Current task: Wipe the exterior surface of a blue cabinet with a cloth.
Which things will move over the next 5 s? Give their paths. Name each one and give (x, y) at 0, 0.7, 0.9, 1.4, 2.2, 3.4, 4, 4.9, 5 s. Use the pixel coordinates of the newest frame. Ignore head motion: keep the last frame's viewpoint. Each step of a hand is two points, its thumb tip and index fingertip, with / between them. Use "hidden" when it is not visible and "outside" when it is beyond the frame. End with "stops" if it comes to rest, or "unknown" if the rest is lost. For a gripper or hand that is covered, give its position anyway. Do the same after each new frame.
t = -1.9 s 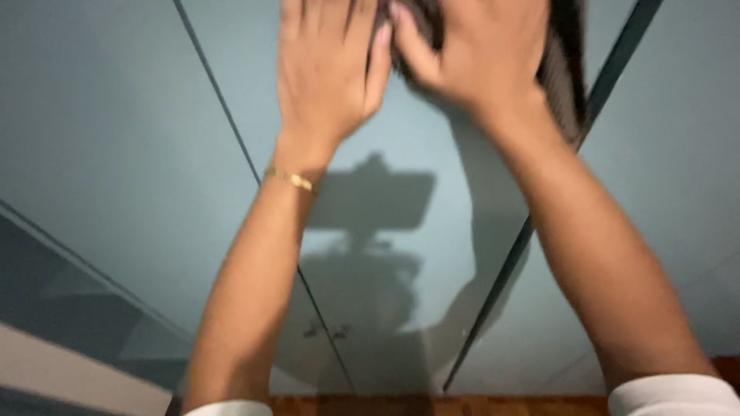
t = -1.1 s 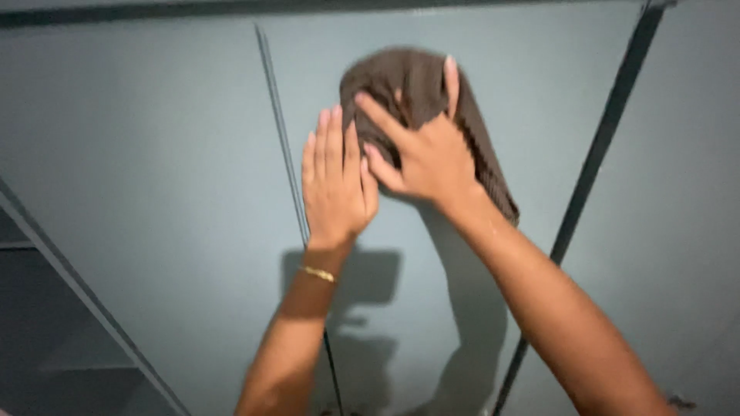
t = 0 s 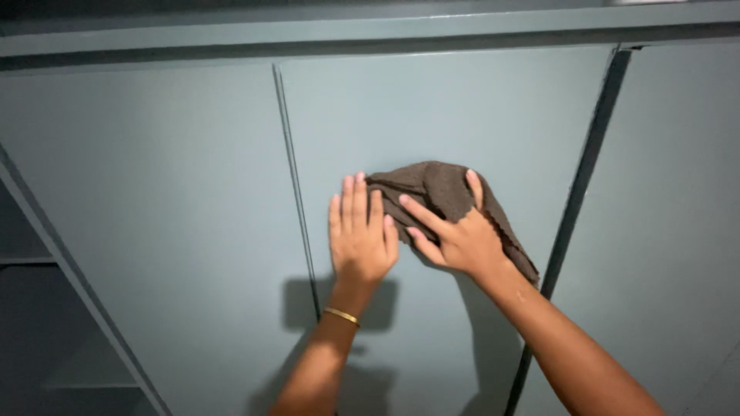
brown ribbed cloth: (442, 201) (483, 170) (491, 141) (460, 124) (433, 170) hidden (490, 201) (458, 192) (459, 190)
left hand: (388, 214)/(378, 187) (421, 188)/(421, 151) (427, 164)/(425, 123) (396, 151)/(386, 107) (396, 201)/(372, 157) (307, 217)/(285, 181) (336, 229)/(313, 190) (409, 226)/(397, 180) (405, 223)/(394, 180)
right hand: (417, 229)/(403, 202) (448, 203)/(440, 167) (450, 175)/(446, 135) (423, 147)/(416, 109) (405, 199)/(395, 168) unknown

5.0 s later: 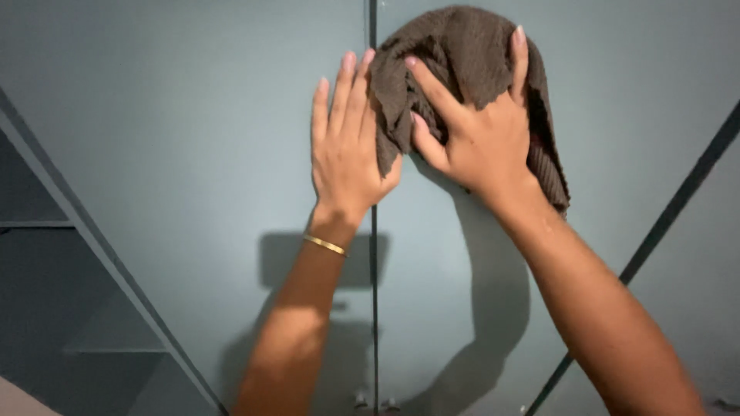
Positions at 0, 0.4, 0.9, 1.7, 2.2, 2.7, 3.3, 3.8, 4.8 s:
brown ribbed cloth: (462, 81) (503, 62) (530, 16) (539, 27) (476, 33) (440, 88) (509, 95) (557, 114) (458, 105)
left hand: (395, 130)/(382, 71) (355, 116)/(339, 65) (287, 103)/(269, 43) (359, 103)/(327, 40) (412, 118)/(388, 64) (394, 122)/(364, 54) (342, 126)/(323, 73) (319, 135)/(301, 86) (420, 137)/(374, 54)
right hand: (416, 107)/(411, 56) (446, 86)/(453, 29) (469, 40)/outside (491, 34)/outside (421, 56)/outside (400, 130)/(395, 85) (469, 120)/(472, 75) (520, 129)/(538, 88) (398, 127)/(404, 85)

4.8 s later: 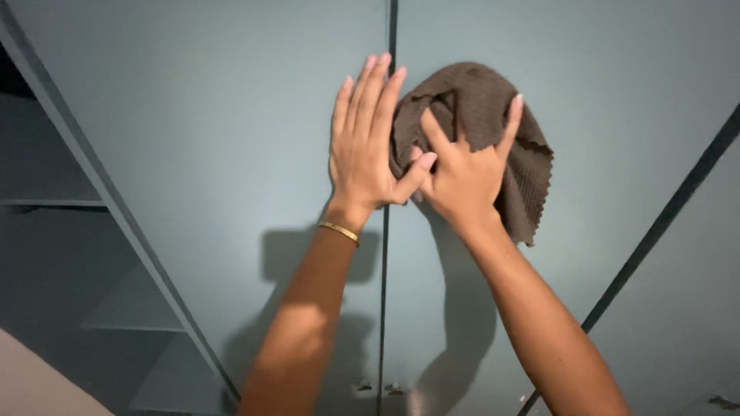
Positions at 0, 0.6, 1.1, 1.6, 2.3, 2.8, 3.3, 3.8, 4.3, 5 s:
brown ribbed cloth: (472, 125) (462, 157) (495, 158) (520, 173) (504, 204) (493, 145) (493, 86) (492, 54) (462, 48) (478, 70)
left hand: (434, 151)/(399, 72) (430, 180)/(426, 99) (378, 144)/(371, 95) (341, 156)/(331, 119) (344, 149)/(338, 108) (447, 138)/(447, 81) (405, 139)/(415, 83) (333, 102)/(331, 54) (393, 118)/(383, 62) (372, 122)/(374, 73)
right hand: (413, 141)/(423, 102) (405, 186)/(412, 153) (440, 185)/(459, 147) (470, 190)/(491, 160) (468, 222)/(482, 203) (451, 161)/(465, 127) (445, 105)/(455, 80) (440, 63)/(456, 42) (409, 60)/(424, 31) (425, 87)/(440, 44)

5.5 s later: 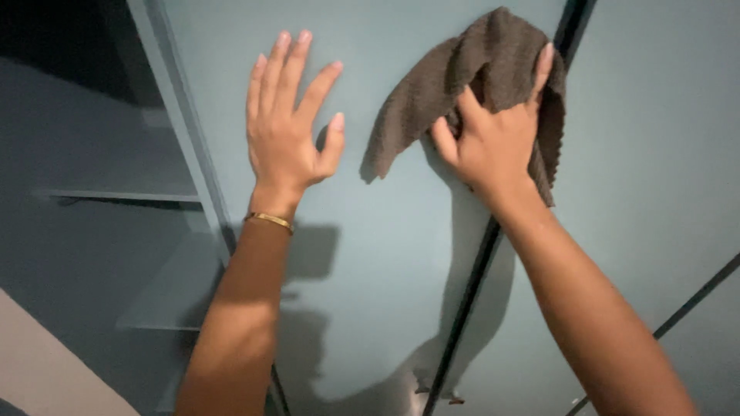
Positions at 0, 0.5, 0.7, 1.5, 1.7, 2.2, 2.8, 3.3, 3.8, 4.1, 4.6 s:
brown ribbed cloth: (486, 83) (473, 77) (471, 78) (424, 56) (424, 61) (411, 97) (413, 122) (457, 122) (531, 106) (520, 105) (438, 108)
left hand: (343, 115)/(341, 64) (334, 109)/(318, 54) (346, 109)/(313, 54) (384, 168)/(367, 119) (410, 191)/(395, 132) (426, 184)/(419, 141) (400, 185)/(403, 150) (346, 177)/(340, 132) (313, 169)/(311, 139) (319, 178)/(300, 132) (377, 213)/(371, 166)
right hand: (438, 99)/(451, 69) (426, 94)/(444, 78) (418, 85)/(432, 62) (362, 76)/(373, 26) (358, 89)/(374, 46) (365, 148)/(371, 132) (375, 170)/(366, 131) (415, 160)/(419, 124) (476, 124)/(499, 110) (479, 116)/(493, 93) (371, 126)/(412, 116)

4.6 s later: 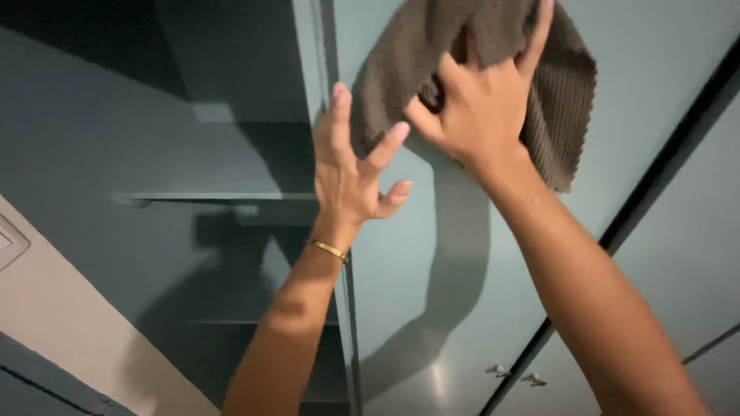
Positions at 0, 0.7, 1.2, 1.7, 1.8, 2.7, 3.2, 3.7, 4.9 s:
brown ribbed cloth: (480, 58) (443, 43) (447, 113) (461, 103) (463, 89) (529, 75) (567, 67) (560, 144) (429, 137)
left hand: (409, 179)/(404, 127) (453, 181)/(446, 120) (455, 183)/(459, 123) (427, 163)/(425, 132) (427, 161)/(423, 130) (347, 159)/(348, 119) (332, 155)/(331, 115) (323, 151)/(299, 111) (419, 223)/(409, 146)
right hand: (404, 82)/(449, 69) (383, 59)/(399, 20) (406, 154)/(387, 122) (415, 165)/(413, 115) (418, 157)/(415, 105) unknown

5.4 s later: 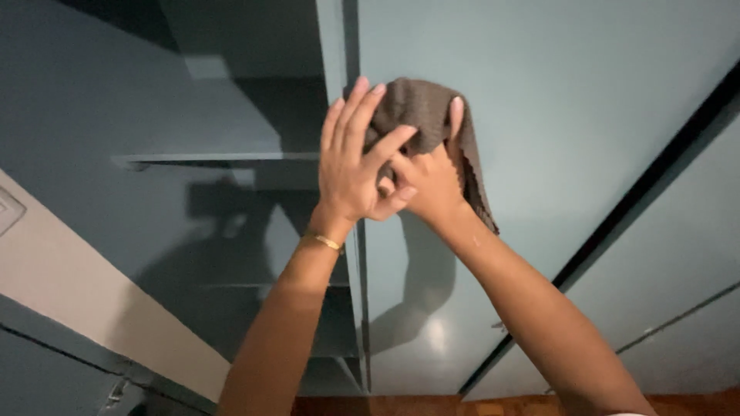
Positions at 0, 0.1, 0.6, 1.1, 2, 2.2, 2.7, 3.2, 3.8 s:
brown ribbed cloth: (419, 122) (418, 131) (448, 159) (485, 129) (521, 135) (515, 153) (492, 207) (480, 190) (453, 182)
left hand: (417, 194)/(415, 124) (409, 196)/(406, 122) (445, 215)/(460, 152) (446, 170)/(462, 126) (403, 162)/(407, 119) (406, 162)/(408, 117) (424, 180)/(428, 121) (442, 182)/(455, 123) (447, 184)/(455, 115)
right hand: (365, 175)/(363, 135) (366, 189)/(362, 158) (392, 198)/(376, 179) (440, 190)/(451, 159) (468, 168)/(487, 123) (466, 186)/(483, 150) (448, 223)/(456, 198) (439, 209)/(446, 183) (409, 203)/(418, 190)

